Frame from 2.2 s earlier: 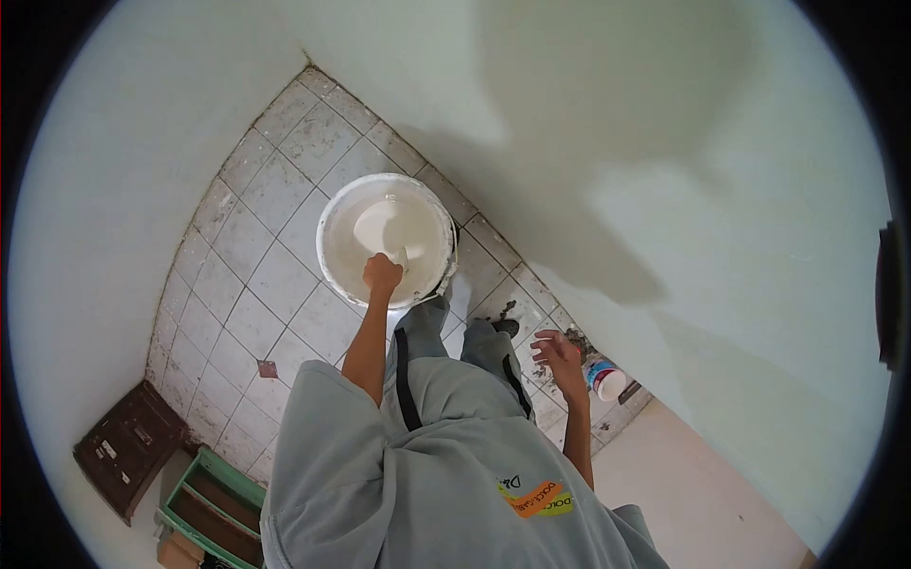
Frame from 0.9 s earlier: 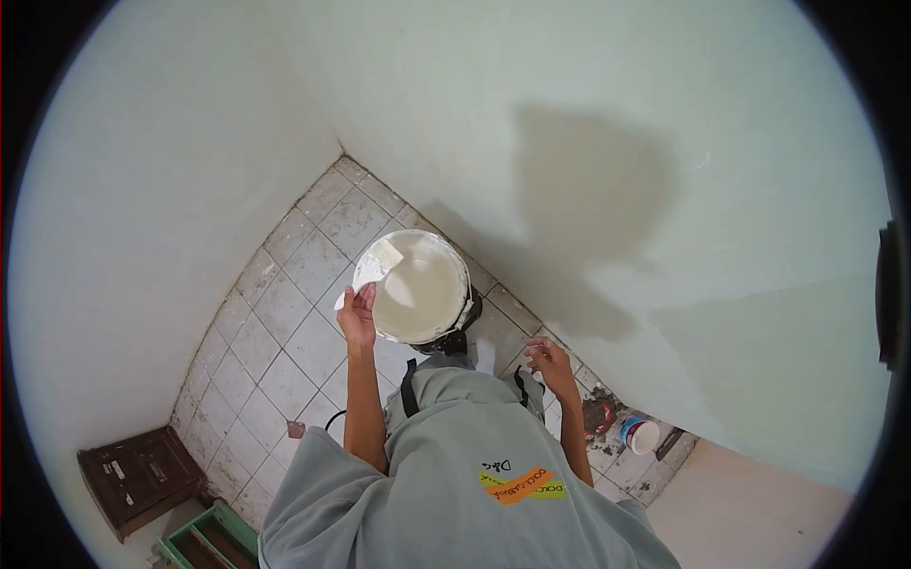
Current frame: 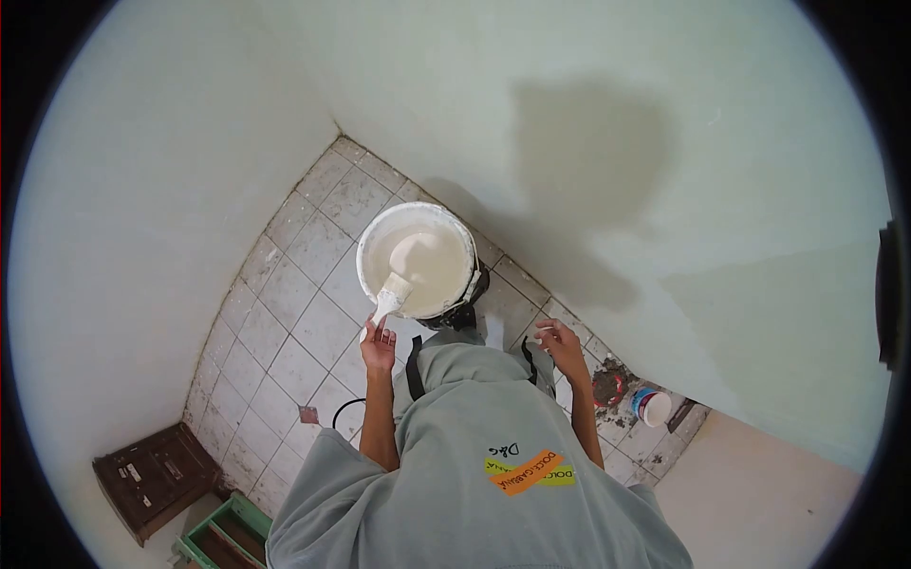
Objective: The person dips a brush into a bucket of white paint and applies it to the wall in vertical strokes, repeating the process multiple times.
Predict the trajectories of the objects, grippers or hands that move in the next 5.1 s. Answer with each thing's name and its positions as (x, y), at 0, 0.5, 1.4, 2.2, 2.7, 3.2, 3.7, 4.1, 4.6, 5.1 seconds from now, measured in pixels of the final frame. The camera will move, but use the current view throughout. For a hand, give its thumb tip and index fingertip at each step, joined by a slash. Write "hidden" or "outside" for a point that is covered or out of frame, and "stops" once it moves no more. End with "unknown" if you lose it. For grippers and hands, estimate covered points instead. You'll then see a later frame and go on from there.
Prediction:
white paintbrush: (386, 303) (389, 311) (389, 304) (395, 267) (394, 258) (374, 258) (460, 222) (866, 267) hidden hidden
left hand: (365, 321)/(370, 313) (367, 327)/(375, 321) (366, 322)/(382, 318) (368, 273)/(390, 273) (374, 261)/(384, 261) (362, 263)/(359, 258) (445, 235)/(446, 216) (860, 260)/(873, 250) unknown
right hand: (543, 332)/(540, 325) (534, 333)/(530, 327) (532, 331)/(528, 325) (539, 331)/(535, 325) (536, 328)/(533, 320) (536, 326)/(534, 320) (560, 327)/(556, 321) (638, 330)/(631, 318) (702, 352)/(697, 338) (680, 354)/(676, 340)

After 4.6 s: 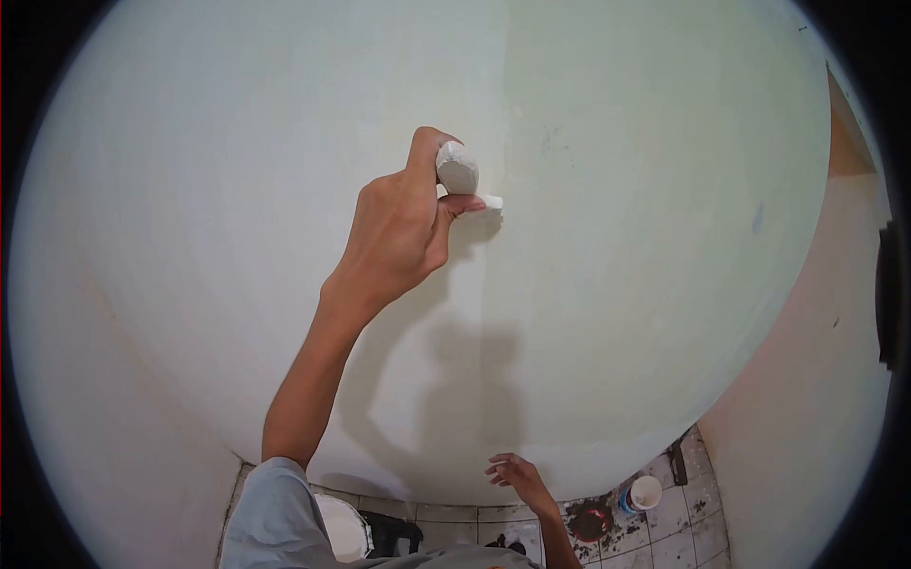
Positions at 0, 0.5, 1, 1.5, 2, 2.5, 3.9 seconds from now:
white paintbrush: (464, 179) (478, 114) (462, 188) (478, 247) (485, 296) (480, 23) hidden
left hand: (452, 195)/(448, 165) (477, 125)/(470, 83) (453, 183)/(476, 174) (455, 257)/(482, 253) (477, 307)/(497, 302) outside unknown
right hand: (501, 467)/(493, 462) (505, 478)/(497, 473) (497, 493)/(491, 488) (497, 500)/(490, 497) (494, 499)/(489, 495) (496, 491)/(490, 488) unknown

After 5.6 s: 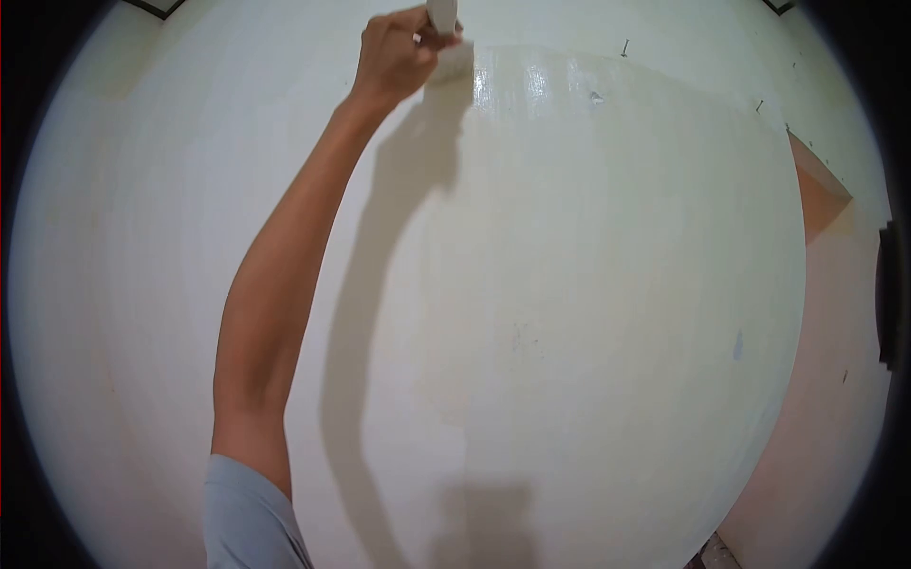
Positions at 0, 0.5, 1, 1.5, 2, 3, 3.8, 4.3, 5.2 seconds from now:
white paintbrush: hidden hidden (446, 227) (442, 131) (465, 462) (452, 347) (452, 377) (439, 401) (445, 391)

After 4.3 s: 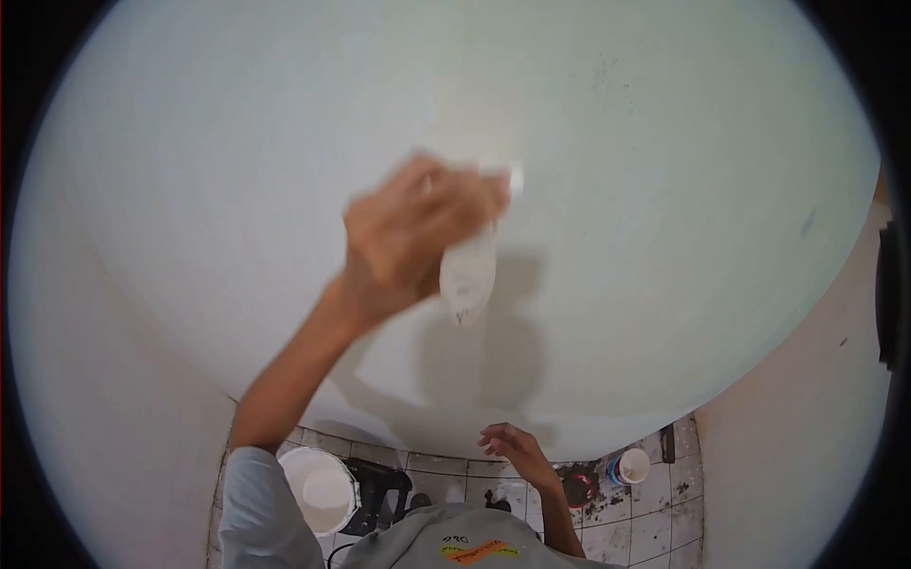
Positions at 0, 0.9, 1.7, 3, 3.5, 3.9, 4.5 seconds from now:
white paintbrush: (475, 220) (484, 200) (473, 316) (460, 414) (461, 401) (471, 355) (470, 386)
left hand: (479, 231)/(499, 200) (484, 226)/(498, 214) (470, 332)/(487, 325) (455, 426)/(461, 408) (465, 400)/(472, 414) (473, 341)/(481, 364) (471, 383)/(478, 400)
right hand: (495, 440)/(485, 435) (486, 443)/(476, 436) (482, 450)/(473, 444) (458, 451)/(451, 446) (467, 444)/(461, 449) (511, 433)/(501, 441) (502, 443)/(493, 448)

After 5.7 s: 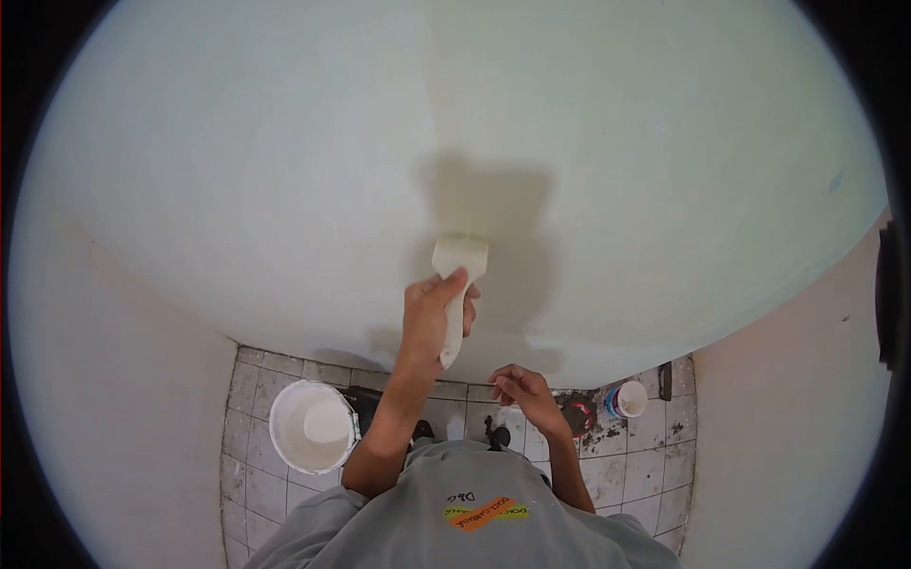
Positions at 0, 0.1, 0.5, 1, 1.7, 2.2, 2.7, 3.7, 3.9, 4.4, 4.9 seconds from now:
white paintbrush: (458, 282) (455, 256) (459, 329) (456, 252) (452, 255) (460, 338) (461, 279) (304, 444) (315, 443) (323, 440) (315, 445)
left hand: (458, 267)/(470, 292) (456, 241)/(473, 272) (458, 318)/(467, 337) (457, 247)/(474, 279) (450, 244)/(469, 272) (457, 323)/(467, 342) (458, 275)/(471, 299) (309, 448)/(311, 457) (317, 443)/(321, 449) (324, 439)/(327, 442) (317, 447)/(321, 452)
right hand: (502, 378)/(492, 383) (499, 379)/(490, 383) (502, 385)/(495, 389) (516, 383)/(508, 386) (527, 379)/(518, 381) (530, 382)/(522, 384) (514, 383)/(506, 385) (348, 423)/(349, 425) (358, 422)/(358, 424) (367, 423)/(368, 425) (358, 417)/(357, 419)

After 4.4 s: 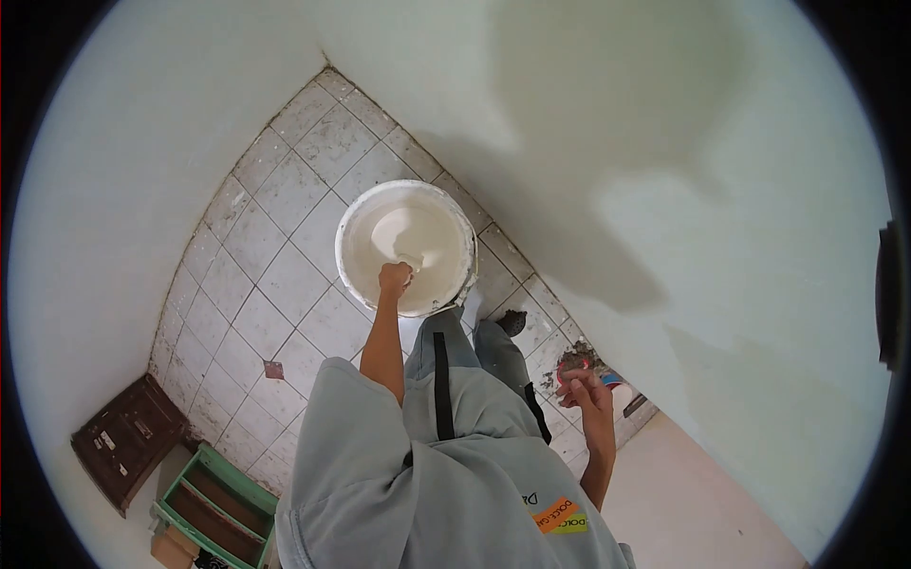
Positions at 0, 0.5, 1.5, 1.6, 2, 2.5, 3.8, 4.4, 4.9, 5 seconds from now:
white paintbrush: (407, 267) (402, 276) (382, 320) (384, 319) (380, 319) (384, 324) (378, 323) (382, 316) (393, 320) (396, 318)
left hand: (409, 267)/(410, 271) (403, 280)/(404, 289) (388, 335)/(376, 333) (389, 335)/(376, 335) (387, 336)/(375, 338) (389, 339)/(375, 338) (378, 331)/(388, 348) (380, 329)/(389, 338) (393, 341)/(413, 337) (394, 339)/(415, 332)
right hand: (577, 381)/(567, 376) (577, 372)/(566, 366) (545, 360)/(533, 353) (547, 362)/(535, 355) (544, 368)/(532, 360) (538, 372)/(527, 366) (534, 380)/(524, 371) (541, 384)/(530, 376) (550, 386)/(541, 377) (553, 388)/(545, 380)

